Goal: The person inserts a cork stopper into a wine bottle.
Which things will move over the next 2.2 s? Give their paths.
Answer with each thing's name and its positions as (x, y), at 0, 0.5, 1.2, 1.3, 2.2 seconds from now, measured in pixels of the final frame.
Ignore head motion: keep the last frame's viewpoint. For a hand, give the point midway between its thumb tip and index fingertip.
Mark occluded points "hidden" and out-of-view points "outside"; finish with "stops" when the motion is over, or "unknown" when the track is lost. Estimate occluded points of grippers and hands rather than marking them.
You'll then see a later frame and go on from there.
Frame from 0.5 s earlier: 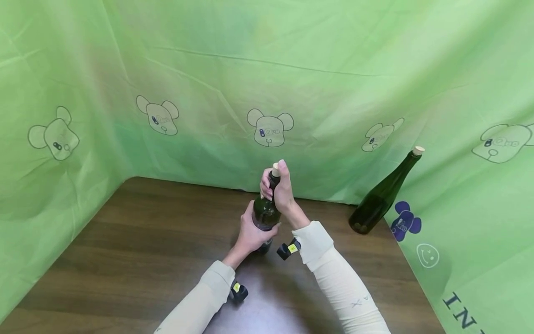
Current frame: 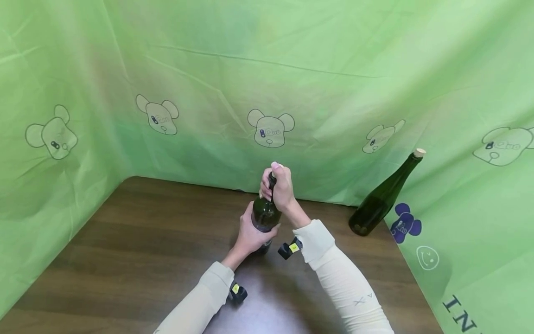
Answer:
dark wine bottle with label: (266, 212) (265, 212) (288, 233) (300, 234) (393, 234)
beige cork stopper: (275, 168) (277, 167) (307, 185) (321, 185) (435, 190)
left hand: (277, 215) (277, 214) (285, 241) (281, 243) (227, 234)
right hand: (276, 176) (275, 176) (295, 192) (309, 192) (422, 193)

